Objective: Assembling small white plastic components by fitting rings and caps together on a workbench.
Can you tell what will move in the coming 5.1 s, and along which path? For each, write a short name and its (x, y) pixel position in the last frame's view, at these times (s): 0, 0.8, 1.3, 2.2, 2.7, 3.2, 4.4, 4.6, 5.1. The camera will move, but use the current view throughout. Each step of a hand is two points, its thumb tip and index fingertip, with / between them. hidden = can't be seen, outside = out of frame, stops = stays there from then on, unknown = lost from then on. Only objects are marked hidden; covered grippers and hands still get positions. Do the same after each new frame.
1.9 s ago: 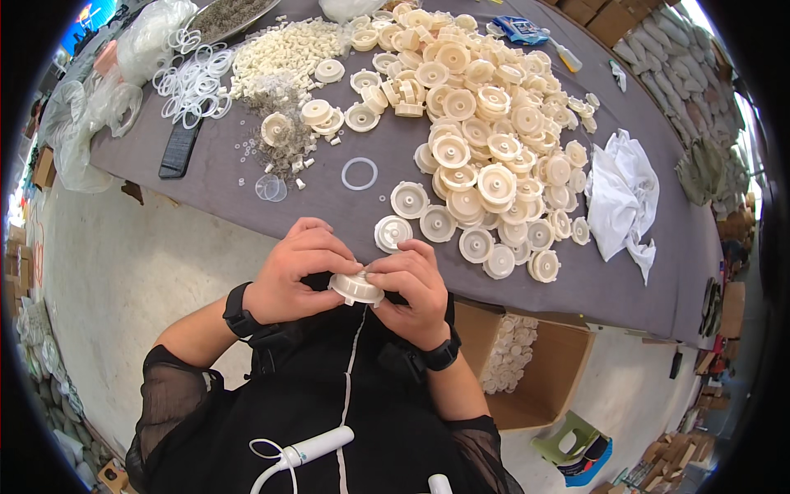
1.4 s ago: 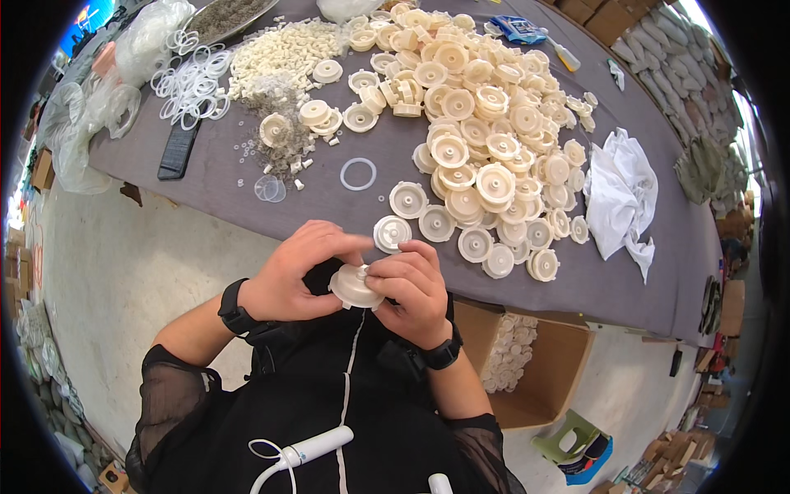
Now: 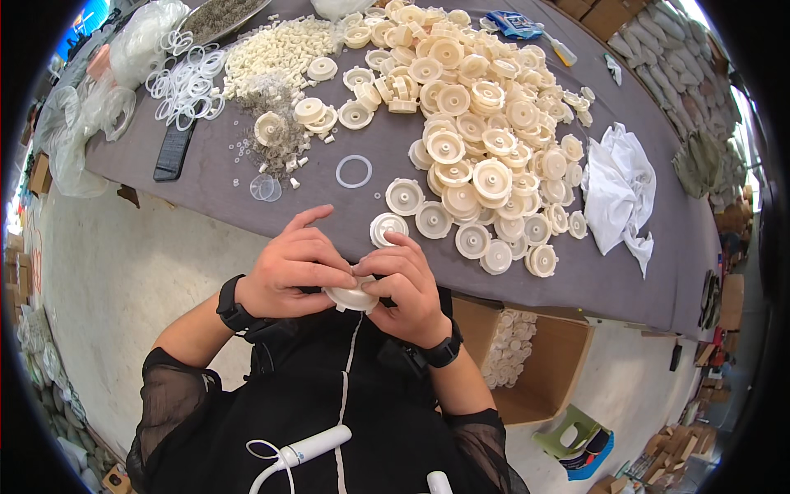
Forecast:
white ribbed plastic cap: (352, 295) (349, 294) (347, 294) (340, 284) (354, 278) (358, 274) (370, 275) (365, 284) (355, 307)
left hand: (333, 294)/(351, 287) (330, 294)/(350, 288) (326, 294)/(346, 286) (341, 266)/(335, 251) (200, 149)/(195, 146) (283, 157)/(286, 147) (318, 123)/(331, 114) (360, 265)/(369, 255) (347, 287)/(357, 281)
right hand: (359, 292)/(372, 290) (361, 291)/(372, 290) (360, 289)/(370, 290) (357, 282)/(362, 285) (371, 280)/(375, 279) (375, 278)/(378, 275) (384, 280)/(391, 273) (378, 284)/(384, 280) (365, 304)/(370, 297)

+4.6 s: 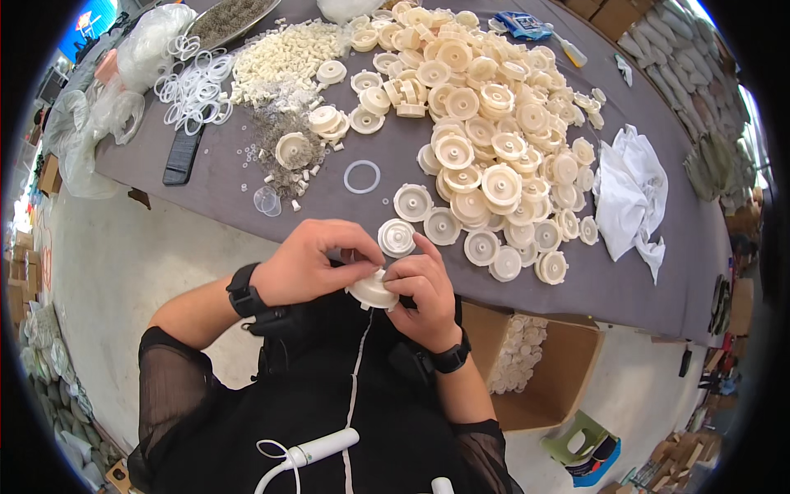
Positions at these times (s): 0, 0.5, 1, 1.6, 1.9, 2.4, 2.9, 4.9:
white ribbed plastic cap: (373, 290) (362, 314) (369, 307) (369, 305) (369, 309) (371, 311) (372, 307) hidden
left hand: (368, 271)/(377, 261) (355, 294)/(364, 288) (347, 313)/(367, 293) (356, 324)/(378, 285) (356, 316)/(371, 295) (357, 319)/(377, 294) (365, 318)/(368, 292) unknown
right hand: (387, 291)/(391, 287) (372, 310)/(377, 304) (374, 306)/(385, 297) (383, 304)/(392, 301) (381, 306)/(393, 304) (387, 306)/(393, 304) (381, 305)/(391, 300) (451, 348)/(434, 353)

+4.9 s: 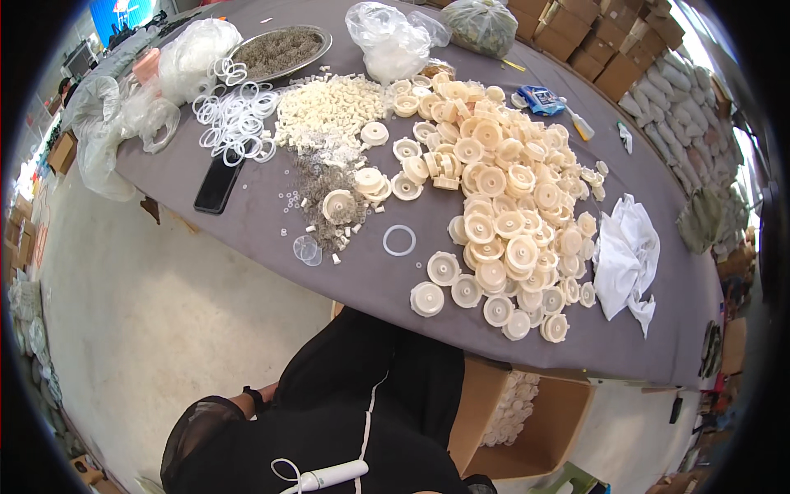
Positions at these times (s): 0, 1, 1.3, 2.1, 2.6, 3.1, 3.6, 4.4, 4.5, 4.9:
small white plastic plug: hidden hidden hidden hidden hidden hidden hidden hidden (383, 217) (417, 250)
right hand: (452, 400)/(435, 403) (478, 403)/(460, 405) (456, 432)/(439, 431) (486, 363)/(472, 369) (454, 392)/(440, 397) (505, 395)/(503, 399) (379, 227)/(387, 213) (376, 223)/(383, 220) (384, 222)/(392, 218) (418, 254)/(418, 240)

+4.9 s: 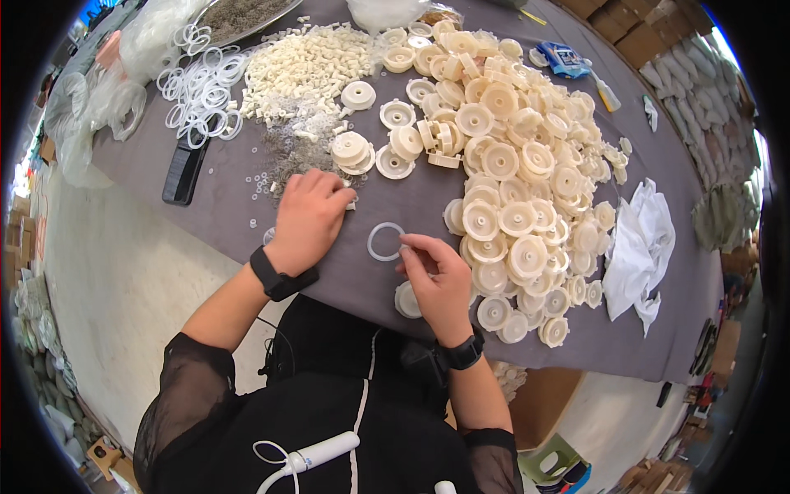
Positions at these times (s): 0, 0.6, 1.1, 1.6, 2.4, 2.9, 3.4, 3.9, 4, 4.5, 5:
cream round plastic cap: (349, 148) (349, 148) (349, 148) (349, 148) (349, 148) (349, 148) (358, 157) (408, 222) (411, 222) (406, 238) (413, 250)
small white plastic plug: (402, 247) (417, 260) (397, 270) (396, 278) (397, 279) (398, 271) (422, 263) (416, 242) (410, 237) hidden hidden
small metal coil spring: hidden (401, 259) (385, 264) (383, 274) (390, 279) (394, 276) (413, 260) (412, 237) (408, 231) (403, 246) (407, 255)
left hand: (340, 207)/(353, 193) (391, 266)/(400, 254) (378, 268)/(385, 252) (371, 275)/(381, 263) (386, 288)/(394, 272) (302, 196)/(302, 168) (340, 173)/(367, 141) (393, 233)/(407, 192) (392, 231)/(408, 194) (398, 253)/(414, 217) (401, 262)/(420, 231)
right hand: (404, 253)/(404, 235) (420, 261)/(427, 255) (398, 279)/(405, 270) (399, 280)/(405, 272) (404, 284)/(407, 275) (406, 270)/(397, 259) (432, 266)/(417, 249) (418, 252)/(416, 230) (413, 246)/(413, 227) (405, 258)/(421, 235) (404, 261)/(423, 240)

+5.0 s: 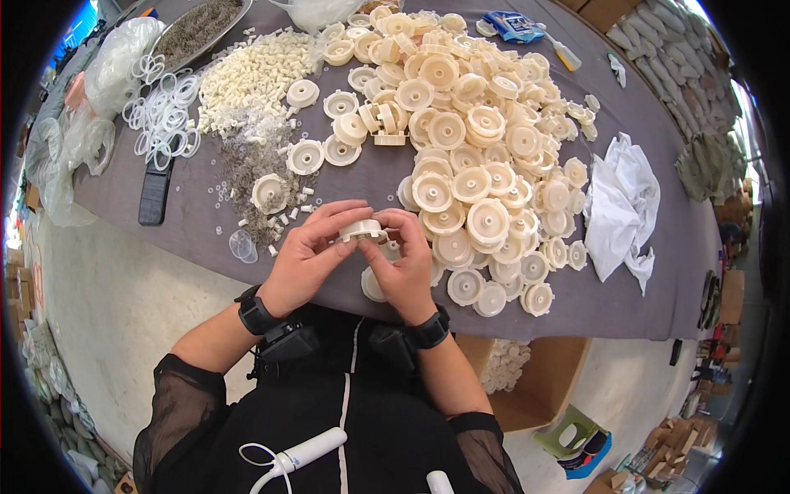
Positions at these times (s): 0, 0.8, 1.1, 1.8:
cream round plastic cap: (362, 231) (370, 239) (370, 241) (366, 247)
right hand: (360, 244)/(375, 220) (365, 253)/(376, 229) (363, 258)/(374, 228) (361, 260)/(367, 236)

